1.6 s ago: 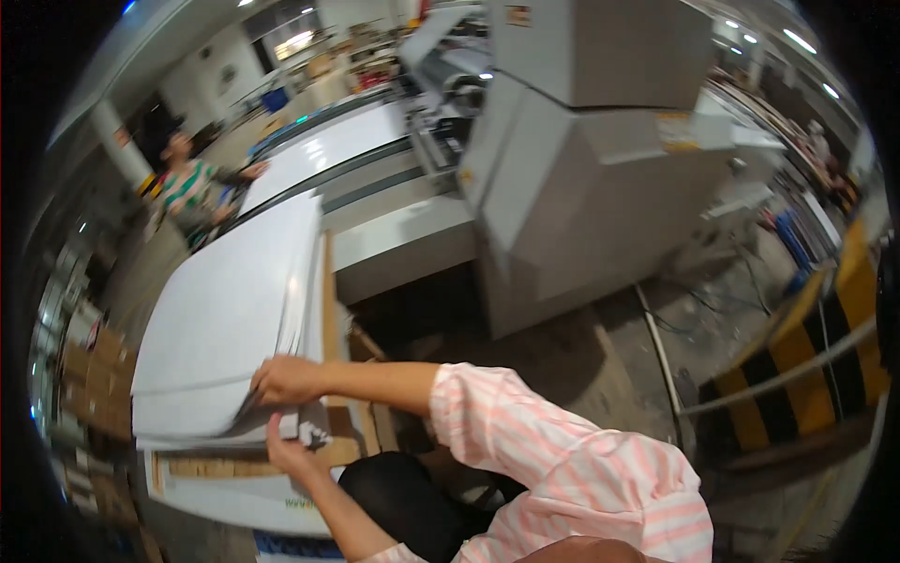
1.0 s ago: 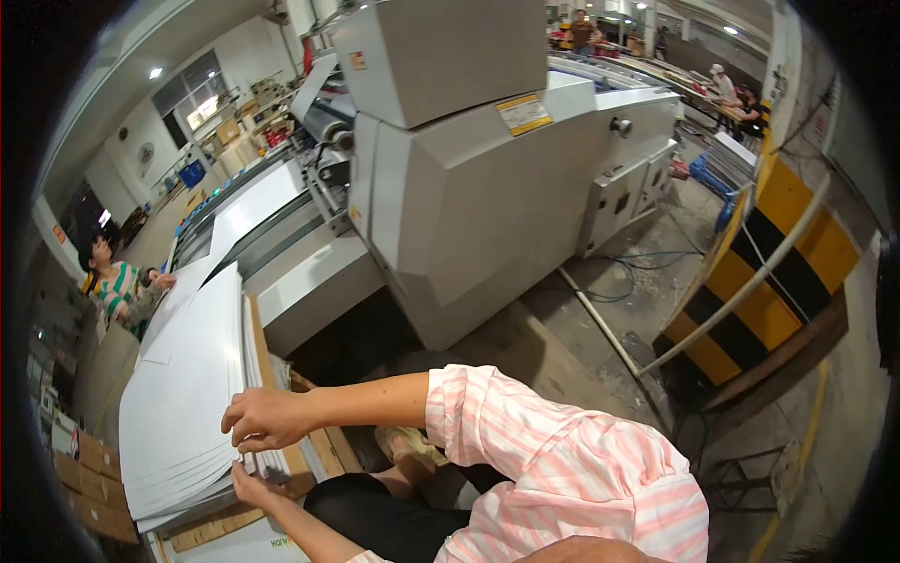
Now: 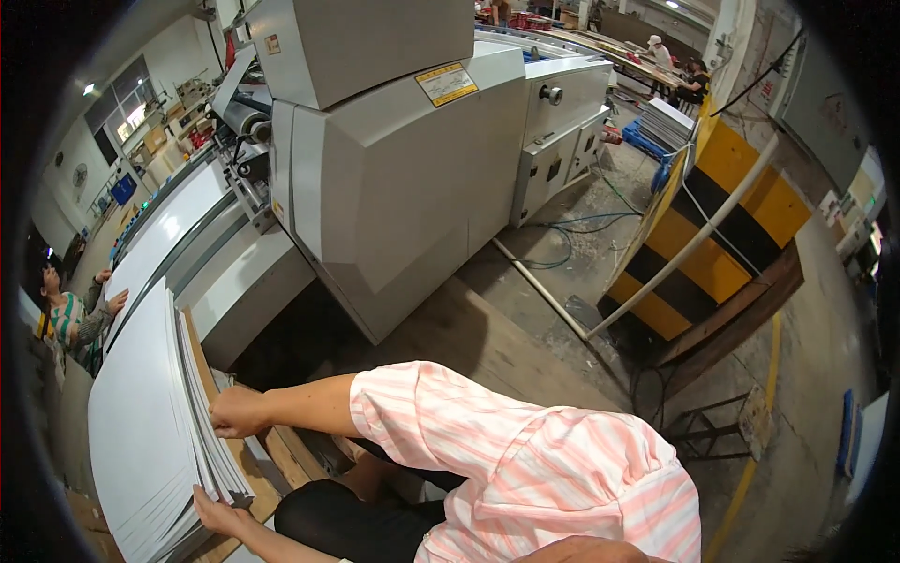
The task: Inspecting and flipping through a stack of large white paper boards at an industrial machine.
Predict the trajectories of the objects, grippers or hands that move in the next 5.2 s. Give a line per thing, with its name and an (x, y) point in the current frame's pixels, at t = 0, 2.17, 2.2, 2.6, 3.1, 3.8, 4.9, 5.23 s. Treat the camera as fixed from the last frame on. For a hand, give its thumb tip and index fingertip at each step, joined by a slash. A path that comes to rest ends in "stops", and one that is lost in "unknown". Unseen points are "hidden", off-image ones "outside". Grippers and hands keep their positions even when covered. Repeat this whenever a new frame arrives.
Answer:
stack of large white paper boards: (145, 419) (144, 428) (144, 428) (144, 426) (145, 430) (144, 430) (144, 438) (138, 474)
left hand: (193, 490)/(193, 487) (197, 489)/(198, 487) (196, 489)/(198, 488) (196, 489)/(198, 487) (197, 490)/(198, 488) (196, 491)/(199, 488) (211, 483)/(208, 479) (211, 486)/(209, 483)
right hand: (223, 435)/(228, 428) (215, 435)/(221, 430) (215, 436)/(221, 430) (216, 436)/(223, 429) (219, 437)/(224, 431) (220, 440)/(225, 432) (213, 437)/(219, 439) (186, 456)/(183, 454)

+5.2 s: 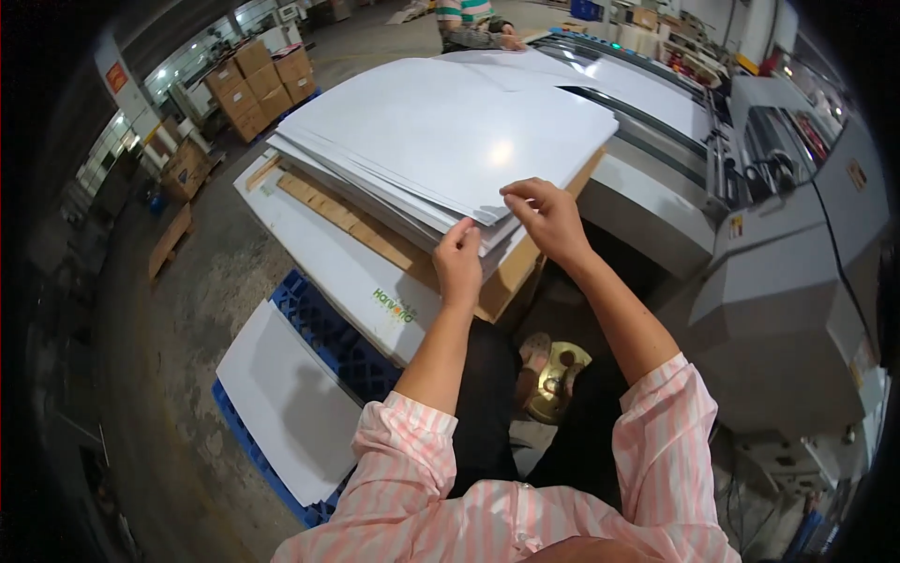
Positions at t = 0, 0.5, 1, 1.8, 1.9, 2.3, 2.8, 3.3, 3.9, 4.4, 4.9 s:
left hand: (474, 229)/(472, 223) (465, 228)/(441, 219) (468, 226)/(468, 216) (469, 230)/(433, 220) (471, 230)/(434, 222) (462, 230)/(451, 224) (465, 226)/(468, 222) (468, 229)/(469, 225) (469, 224)/(476, 224) stops
right hand: (512, 201)/(510, 194) (505, 210)/(504, 206) (498, 212)/(501, 207) (503, 215)/(502, 207) (505, 216)/(504, 209) (502, 203)/(501, 197) (498, 220)/(507, 218) (497, 234)/(501, 220) (498, 215)/(506, 214) (494, 224)/(499, 215) (491, 227)/(497, 220)

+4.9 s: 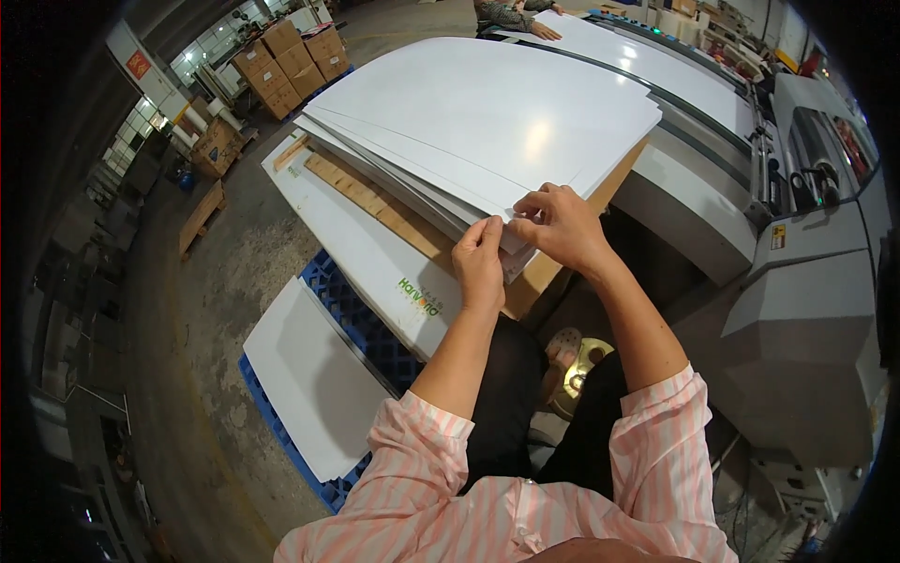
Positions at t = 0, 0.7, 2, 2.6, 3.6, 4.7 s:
left hand: (493, 218)/(504, 219) (494, 221)/(501, 218) (501, 225)/(498, 210) (490, 220)/(491, 222) (491, 220)/(490, 235) (489, 219)/(496, 225)
right hand: (518, 224)/(525, 216) (522, 222)/(526, 214) (528, 207)/(529, 201) (533, 212)/(538, 210) (518, 216)/(524, 212) (517, 232)/(530, 224)

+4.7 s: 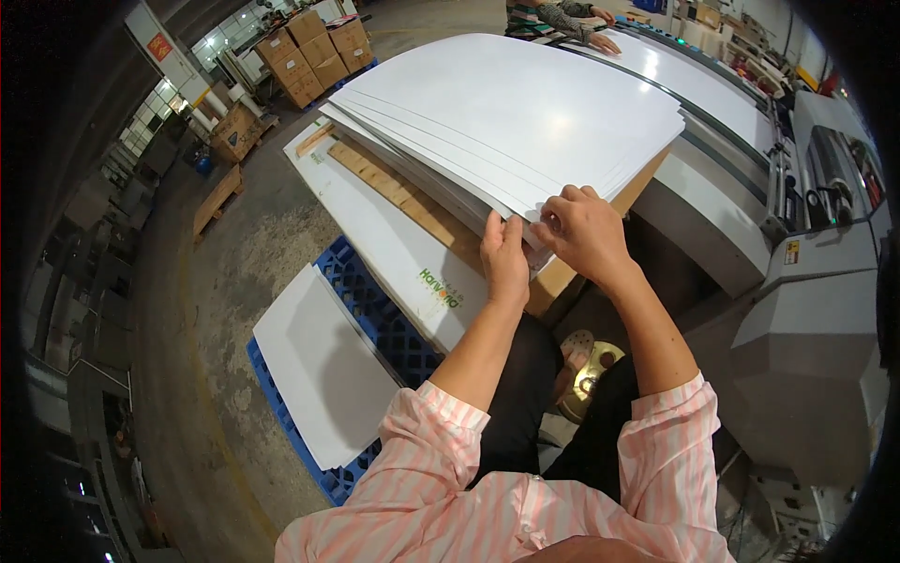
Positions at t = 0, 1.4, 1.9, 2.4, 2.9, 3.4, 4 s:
left hand: (515, 215)/(520, 221) (517, 214)/(481, 204) (515, 206)/(506, 204) (529, 222)/(535, 234) (528, 218)/(536, 234) (532, 225)/(536, 220) (523, 223)/(500, 204)
right hand: (542, 228)/(555, 221) (548, 216)/(557, 217) (554, 192)/(567, 197) (566, 214)/(552, 186) (561, 165)/(552, 161) (540, 213)/(536, 199) (541, 196)/(536, 186)

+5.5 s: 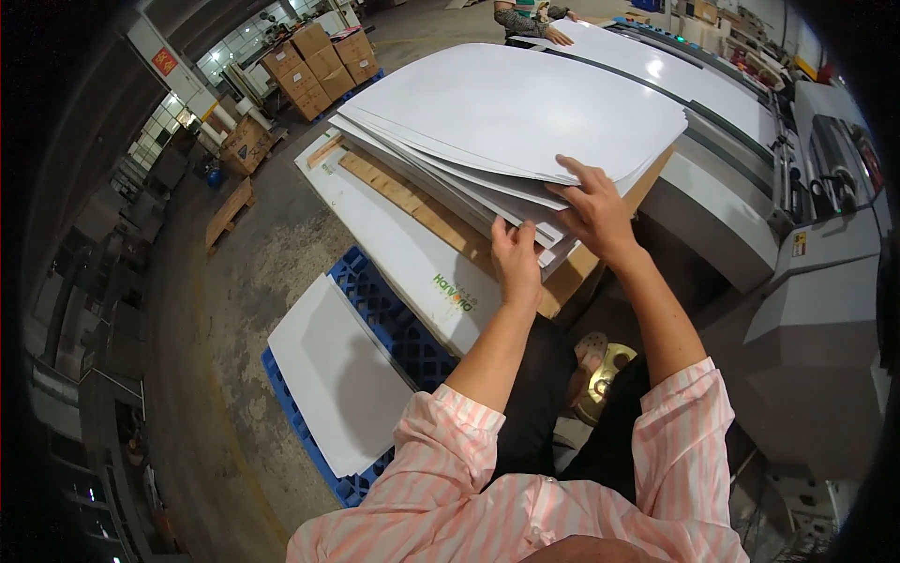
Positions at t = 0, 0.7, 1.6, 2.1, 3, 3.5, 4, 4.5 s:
stack of large white paper boards: (517, 120) (511, 120) (486, 116) (507, 96) (505, 107) (513, 123) stops
left hand: (530, 221)/(516, 209) (529, 219)/(503, 205) (533, 215)/(530, 219) (548, 224)/(550, 241) (545, 230)/(527, 212) (528, 219)/(528, 209) (526, 221)/(528, 211) (526, 220)/(531, 217)
right hand: (557, 204)/(565, 196) (559, 217)/(546, 204) (567, 199)/(573, 190) (577, 165)/(567, 171) (561, 190)/(557, 187) (574, 226)/(553, 210) (552, 225)/(557, 213) (551, 224)/(558, 215)

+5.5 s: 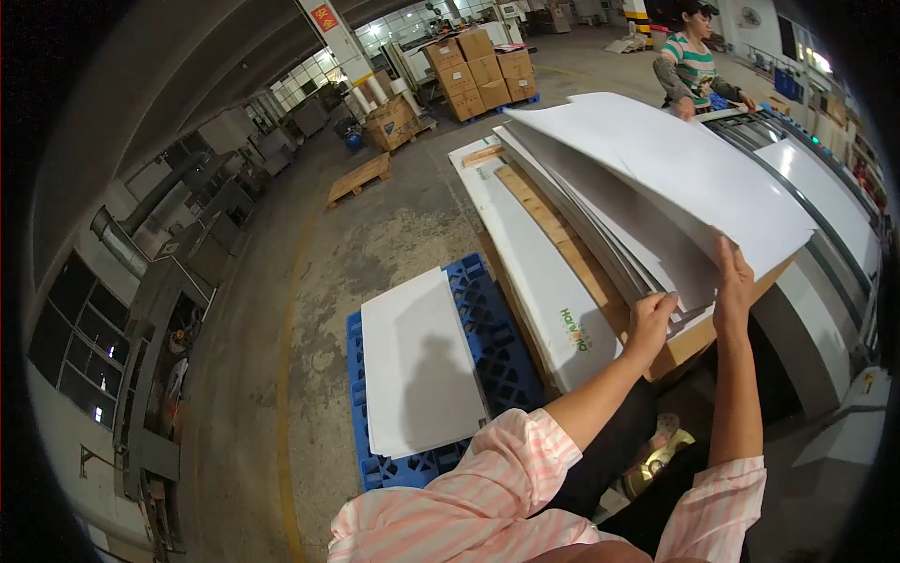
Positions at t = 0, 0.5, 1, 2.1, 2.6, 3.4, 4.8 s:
left hand: (675, 294)/(676, 314) (676, 298)/(679, 307) (674, 302)/(678, 295) (662, 287)/(663, 276) (663, 286)/(659, 271) (660, 285)/(641, 267) (669, 301)/(668, 314)
right hand: (718, 246)/(710, 241) (691, 291)/(691, 282) (709, 259)/(700, 254) (684, 295)/(687, 289) (689, 283)/(689, 269) (693, 296)/(681, 281) (689, 282)/(687, 277)

